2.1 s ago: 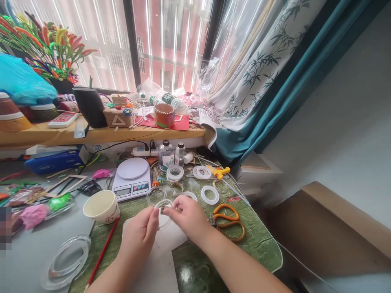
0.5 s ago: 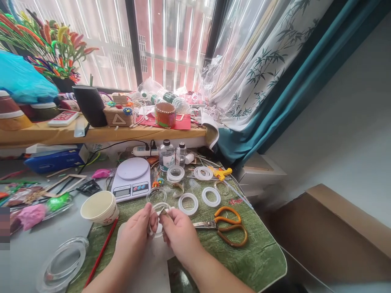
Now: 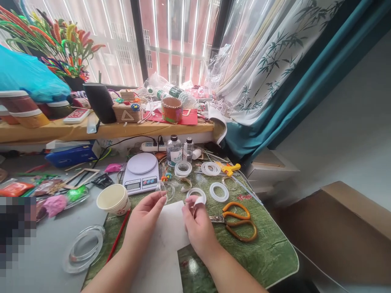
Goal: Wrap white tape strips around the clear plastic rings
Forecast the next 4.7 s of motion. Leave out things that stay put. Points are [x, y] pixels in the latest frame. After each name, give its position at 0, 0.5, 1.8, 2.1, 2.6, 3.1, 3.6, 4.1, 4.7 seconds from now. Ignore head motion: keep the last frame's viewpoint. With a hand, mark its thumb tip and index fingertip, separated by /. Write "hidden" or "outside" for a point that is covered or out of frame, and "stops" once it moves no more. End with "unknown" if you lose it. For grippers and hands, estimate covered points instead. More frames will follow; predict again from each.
clear plastic ring: [162, 196] [174, 201] [167, 206] [172, 215] [171, 211] [171, 208] [169, 207] [172, 208] [172, 205]
white tape strip: [195, 205] [182, 207] [175, 217] [179, 217] [177, 210] [173, 215] [173, 217] [172, 214] [177, 207]
left hand: [166, 199]/[165, 195] [172, 209]/[174, 205] [167, 203]/[169, 191] [180, 221]/[181, 202] [179, 215]/[177, 197] [174, 205]/[175, 195] [172, 203]/[175, 196] [176, 210]/[178, 194] [174, 205]/[174, 193]
right hand: [183, 206]/[184, 205] [178, 209]/[179, 218] [175, 214]/[170, 221] [181, 215]/[178, 223] [181, 210]/[183, 226] [172, 224]/[171, 233] [172, 219]/[173, 231] [176, 219]/[175, 233] [174, 216]/[167, 229]

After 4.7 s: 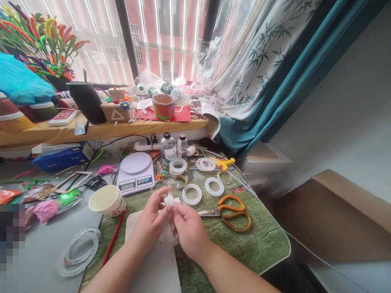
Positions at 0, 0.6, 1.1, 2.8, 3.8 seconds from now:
clear plastic ring: [167, 203] [156, 205] [161, 202] hidden [153, 202]
white tape strip: [172, 204] [158, 207] [163, 206] [172, 205] [179, 204]
left hand: [169, 202]/[169, 190] [152, 192]/[159, 191] [158, 197]/[166, 191] unknown
right hand: [169, 213]/[163, 226] [161, 229]/[150, 209] [162, 214]/[162, 225] [173, 199]/[168, 207] [179, 199]/[171, 203]

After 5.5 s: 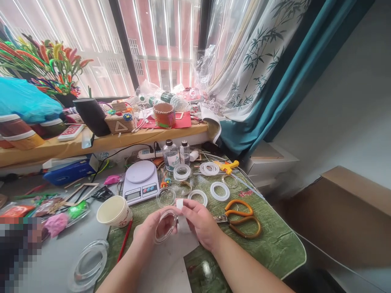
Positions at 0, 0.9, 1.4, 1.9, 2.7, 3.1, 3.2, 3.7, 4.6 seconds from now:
clear plastic ring: [165, 225] [173, 216] [174, 218] [179, 224] [157, 212] [180, 218] [179, 214] [177, 217] [173, 216]
white tape strip: [181, 210] [179, 214] [181, 215] [184, 220] [182, 213] [184, 214] [182, 213] [182, 210] [181, 208]
left hand: [163, 210]/[181, 213] [178, 221]/[177, 199] [179, 223]/[179, 200] [182, 235]/[184, 205] [150, 200]/[170, 194] [180, 222]/[183, 201] [178, 220]/[182, 199] [180, 223]/[179, 199] [175, 219]/[177, 198]
right hand: [181, 208]/[175, 204] [178, 211]/[174, 220] [181, 212]/[176, 220] [183, 212]/[175, 218] [181, 207]/[176, 211] [179, 207]/[177, 219] [178, 212]/[179, 227] [182, 205]/[179, 215] [180, 210]/[174, 214]

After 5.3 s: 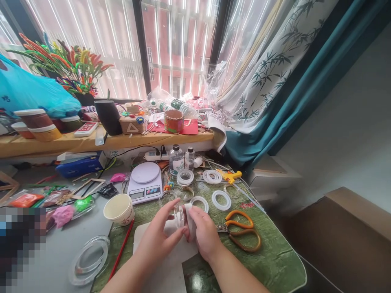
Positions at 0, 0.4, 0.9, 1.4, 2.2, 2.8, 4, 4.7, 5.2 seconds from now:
clear plastic ring: [179, 217] [182, 216] [176, 213] [175, 213] [174, 211] [165, 209] [175, 212] [171, 213] [169, 213]
white tape strip: [189, 216] [189, 209] [178, 222] [177, 213] [180, 212] [189, 202] [178, 210] [172, 219] [178, 219]
left hand: [180, 226]/[180, 200] [181, 226]/[185, 203] [171, 214]/[175, 198] [171, 216]/[177, 200] [172, 217]/[177, 199] [157, 200]/[168, 193] [174, 214]/[176, 199] [168, 208]/[175, 204] [163, 204]/[173, 205]
right hand: [188, 207]/[182, 215] [185, 213]/[179, 219] [173, 230]/[168, 234] [179, 206]/[176, 222] [180, 215]/[183, 231] [187, 204]/[183, 211] [178, 214]/[179, 225] [174, 230]/[167, 233] [166, 232]/[167, 239]

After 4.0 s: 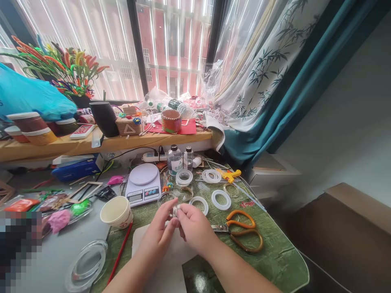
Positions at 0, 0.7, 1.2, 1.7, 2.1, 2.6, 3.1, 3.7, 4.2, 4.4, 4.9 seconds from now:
clear plastic ring: [174, 214] [170, 216] [168, 216] [177, 228] [174, 221] [171, 218] [173, 218] [176, 217] [166, 215] [169, 217] [176, 216]
white tape strip: [177, 212] [171, 222] [177, 222] [185, 222] [175, 228] [174, 226] [176, 222] [178, 217] [184, 216] [181, 225] [178, 218]
left hand: [173, 216]/[175, 200] [167, 211]/[174, 206] [161, 207]/[172, 207] [180, 242]/[181, 209] [175, 231]/[179, 208] [172, 219]/[176, 205] [176, 219]/[180, 207] [175, 219]/[180, 204] [156, 202]/[171, 197] [161, 207]/[172, 200] [174, 218]/[178, 204]
right hand: [177, 216]/[178, 228] [173, 233]/[166, 236] [165, 236]/[166, 243] [184, 220]/[175, 231] [177, 232]/[179, 245] [177, 232]/[182, 245] [180, 225]/[186, 238] [178, 223]/[181, 238] [182, 212]/[178, 225] [178, 212]/[175, 222] [177, 218]/[179, 235]

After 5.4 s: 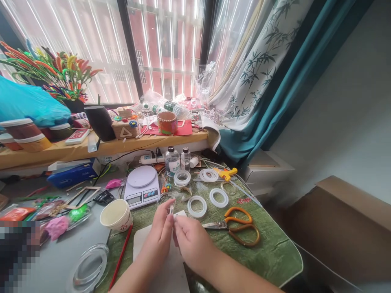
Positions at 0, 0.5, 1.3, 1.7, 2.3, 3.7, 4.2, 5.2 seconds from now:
clear plastic ring: [172, 212] [171, 209] [180, 214] [175, 214] [176, 212] [176, 221] [166, 215] [170, 216]
white tape strip: hidden hidden [183, 214] [178, 226] [178, 217] [183, 217] [189, 224] [185, 226]
left hand: [173, 215]/[176, 201] [173, 214]/[177, 200] [176, 217]/[179, 203] [175, 218]/[179, 202] [174, 217]/[177, 201] [185, 228]/[183, 206] [165, 212]/[171, 202] [168, 211]/[176, 203]
right hand: [176, 217]/[181, 235] [175, 217]/[179, 232] [181, 217]/[184, 232] [179, 219]/[183, 234] [177, 216]/[180, 231] [181, 211]/[177, 220] [187, 209]/[178, 217] [181, 217]/[175, 222]

